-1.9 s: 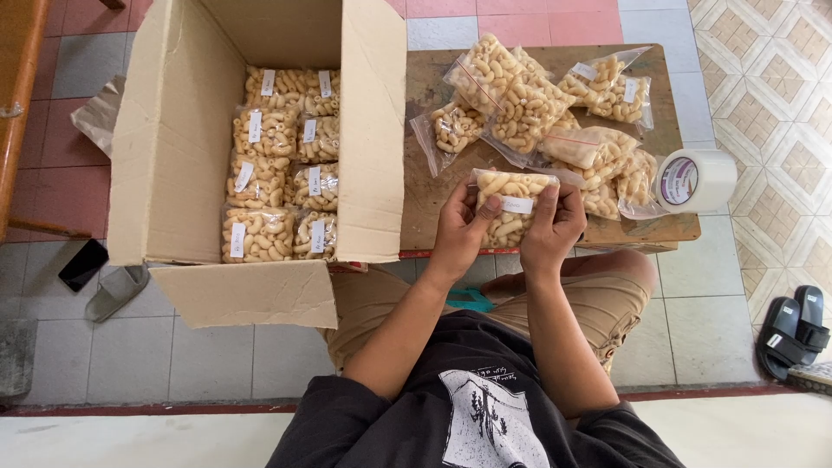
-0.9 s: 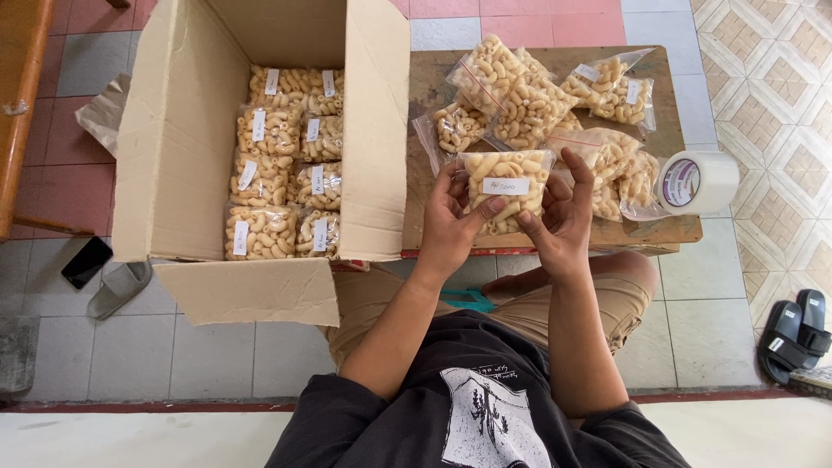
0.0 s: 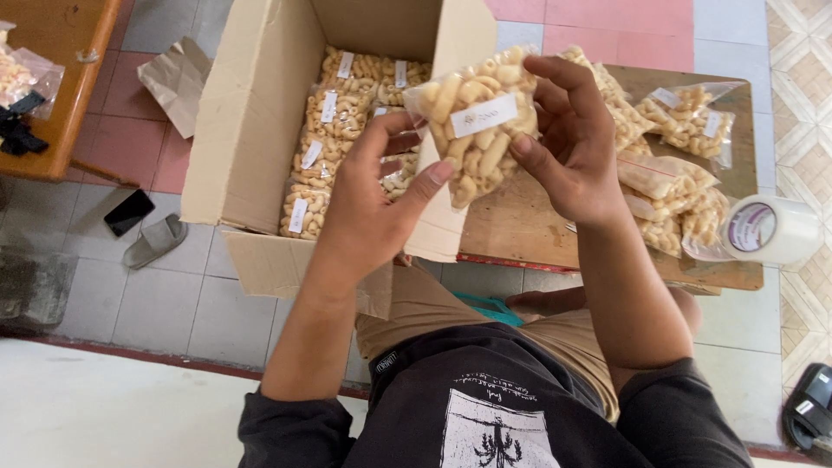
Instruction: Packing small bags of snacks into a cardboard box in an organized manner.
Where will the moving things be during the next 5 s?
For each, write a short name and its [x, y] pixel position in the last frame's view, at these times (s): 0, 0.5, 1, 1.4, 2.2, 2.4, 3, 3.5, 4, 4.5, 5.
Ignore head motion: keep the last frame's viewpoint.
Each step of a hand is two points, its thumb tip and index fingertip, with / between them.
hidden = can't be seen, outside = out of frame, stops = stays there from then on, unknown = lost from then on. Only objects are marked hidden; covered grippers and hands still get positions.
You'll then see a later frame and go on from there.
clear labeled bag of macaroni snacks: [478, 126] [336, 43] [336, 67] [339, 62] [337, 71] [338, 70] [345, 68] stops
clear labeled bag of macaroni snacks: [517, 138] [517, 138] [517, 138] [517, 138] [517, 138] [517, 138] [517, 138] [517, 138] [517, 138] [520, 138] [577, 209]
left hand: [448, 168]/[427, 124] [327, 148]/[309, 118] [331, 156]/[301, 127] [328, 149]/[296, 116] [331, 146]/[299, 115] [329, 145]/[298, 116] [324, 139]/[291, 108] [442, 146]/[408, 93] [586, 201]/[585, 176] [554, 208]/[546, 190] [573, 218]/[522, 184]
right hand: [518, 140]/[530, 68] [343, 35]/outside [327, 55]/[313, 24] [336, 65]/[322, 18] [357, 95]/[324, 42] [358, 95]/[326, 41] [281, 37]/[290, 4] outside [560, 148]/[561, 133] [501, 180]/[507, 171] [626, 185]/[620, 186]

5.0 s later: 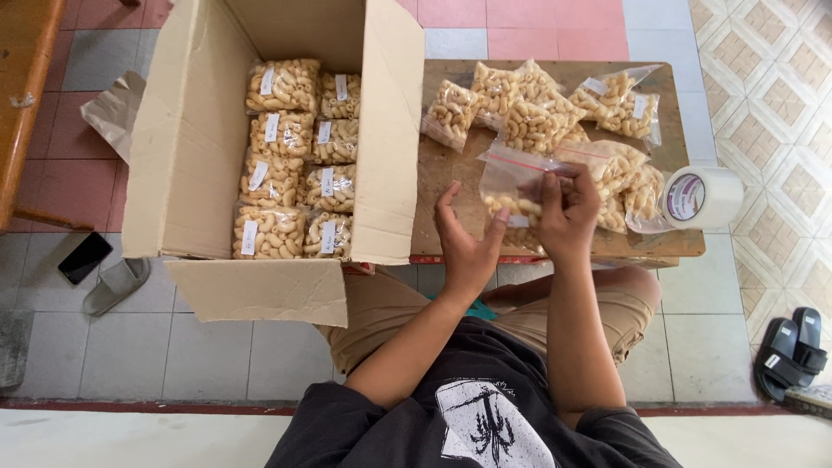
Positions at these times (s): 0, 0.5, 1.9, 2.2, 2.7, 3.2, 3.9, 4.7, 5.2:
clear labeled bag of macaroni snacks: [517, 202] [519, 221] [523, 231] [509, 233] [524, 230] [519, 216] stops
left hand: [507, 210]/[460, 183] [520, 217]/[518, 210] [513, 220]/[485, 182] [500, 219]/[479, 188] [521, 237]/[502, 188] [518, 220]/[495, 196] [525, 226]/[508, 194] [510, 211]/[499, 190] [510, 209]/[502, 193]
right hand: [551, 173]/[546, 175] [534, 206]/[537, 206] [523, 230]/[519, 203] [507, 253]/[515, 198] [517, 245]/[536, 197] [557, 192]/[541, 186] [568, 191]/[549, 213] [557, 193]/[542, 201] [574, 191]/[551, 208]

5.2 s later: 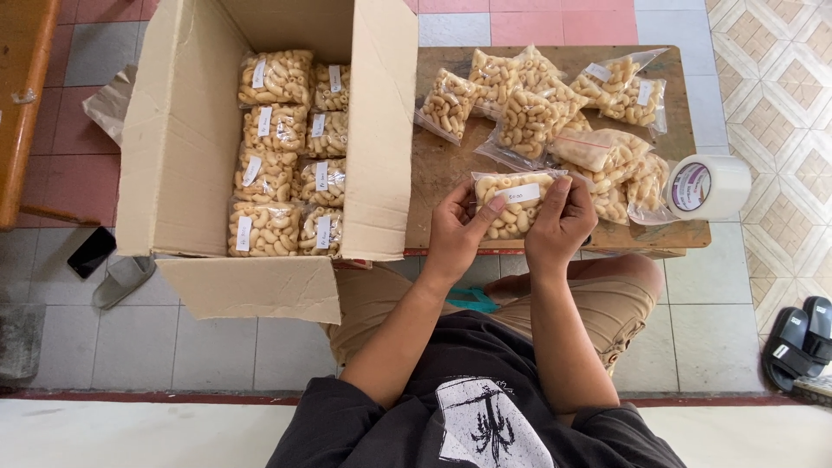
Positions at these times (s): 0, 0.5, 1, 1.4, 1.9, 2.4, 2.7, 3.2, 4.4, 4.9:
clear labeled bag of macaroni snacks: [514, 204] [504, 188] [471, 164] [269, 104] [266, 202] [294, 217] [305, 219] [296, 217] [324, 223] [324, 223]
clear labeled bag of macaroni snacks: [447, 105] [447, 105] [447, 105] hidden hidden hidden hidden hidden [448, 98] [508, 158]
left hand: [503, 199]/[496, 182] [488, 187]/[480, 171] [463, 198]/[395, 134] [170, 167]/[151, 135] [219, 193]/[208, 151] [224, 212]/[214, 167] [222, 205]/[213, 162] [223, 205]/[205, 154] [486, 194]/[471, 155] [504, 204]/[493, 184]
right hand: [571, 180]/[547, 197] [543, 179]/[526, 178] [513, 150]/[524, 119] [310, 74]/[313, 48] [269, 200]/[272, 185] [293, 215]/[291, 181] [315, 222]/[306, 178] [305, 211]/[309, 174] [454, 145]/[461, 122] [521, 137]/[524, 134]

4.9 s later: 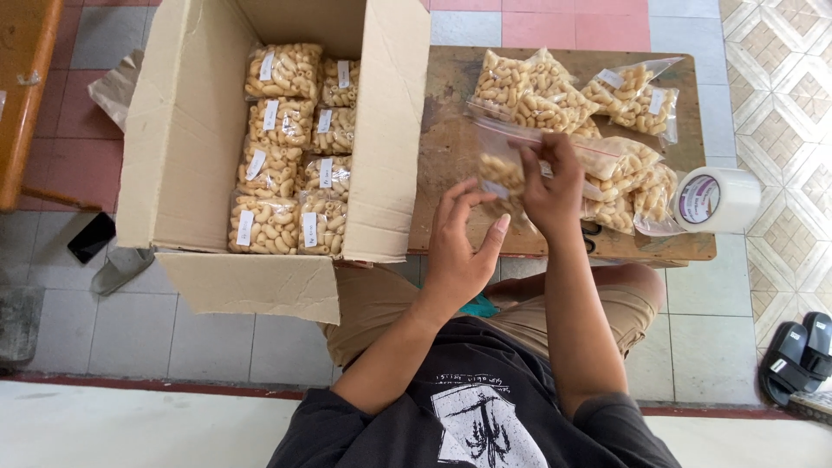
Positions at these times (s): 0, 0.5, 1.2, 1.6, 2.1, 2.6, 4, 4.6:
clear labeled bag of macaroni snacks: [510, 169] [541, 225] [528, 220] [529, 228] [518, 235] [514, 212] [509, 200] [468, 128]
left hand: [503, 217]/[493, 196] [545, 217]/[543, 219] [535, 239]/[523, 207] [532, 240]/[514, 200] [523, 236]/[503, 198] [527, 225]/[494, 181] [503, 208]/[488, 183] [383, 207]/[356, 155]
right hand: [524, 148]/[527, 146] [583, 192]/[582, 194] [547, 205]/[548, 210] [541, 234]/[543, 207] [538, 238]/[551, 181] [534, 212]/[548, 181] [535, 194]/[532, 180] [489, 111]/[491, 100]

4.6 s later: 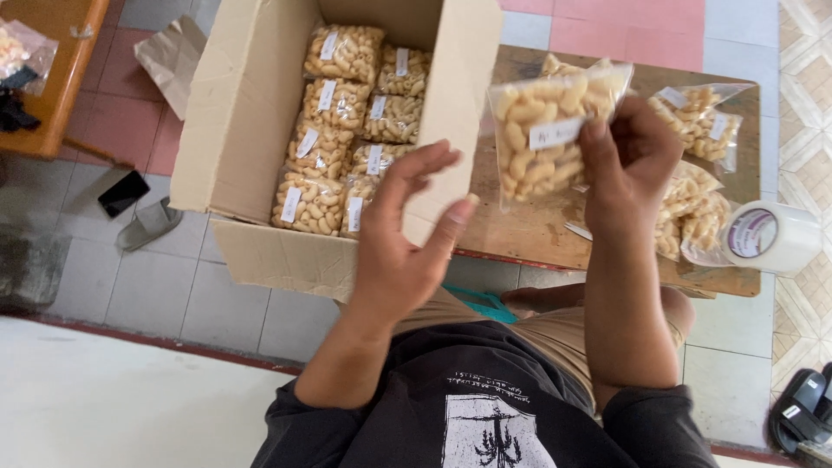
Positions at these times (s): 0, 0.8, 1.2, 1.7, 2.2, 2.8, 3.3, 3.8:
clear labeled bag of macaroni snacks: [553, 133] [374, 153] [373, 158] [373, 151] [370, 148] [383, 156] stops
left hand: [470, 204]/[447, 147] [307, 172]/[296, 121] [304, 165]/[290, 119] [307, 164]/[295, 119] [304, 150]/[292, 118] [363, 131]/[340, 84] [583, 174]/[574, 121] [587, 193]/[584, 185]
right hand: [585, 118]/[582, 107] [362, 143]/[371, 122] [371, 155]/[365, 132] [371, 160]/[373, 129] [369, 157]/[364, 127] [370, 122]/[355, 106] [590, 121]/[600, 106] [578, 191]/[581, 183]

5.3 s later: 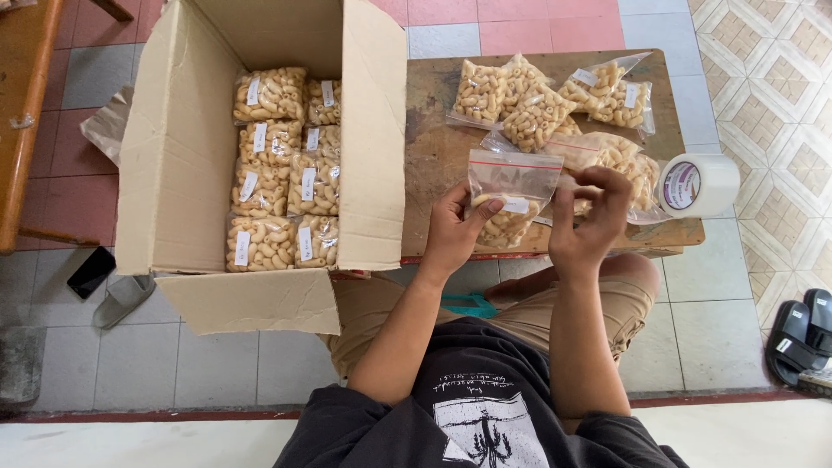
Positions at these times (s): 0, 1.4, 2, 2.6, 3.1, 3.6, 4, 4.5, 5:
clear labeled bag of macaroni snacks: [508, 208] [508, 209] [523, 208] [516, 204] [510, 201] [508, 201] [505, 176] [377, 83] [283, 102]
left hand: [503, 203]/[498, 189] [506, 206]/[490, 189] [525, 221]/[507, 198] [519, 212]/[499, 185] [513, 206]/[491, 173] [510, 200]/[496, 177] [511, 187]/[481, 147] [255, 159]/[236, 118] [285, 208]/[269, 167]
right hand: [563, 183]/[588, 172] [524, 193]/[521, 191] [578, 186]/[552, 211] [565, 186]/[543, 213] [566, 188]/[542, 177] [538, 183]/[540, 173] [521, 175]/[531, 154] [395, 66]/[415, 17] [277, 87]/[258, 57]

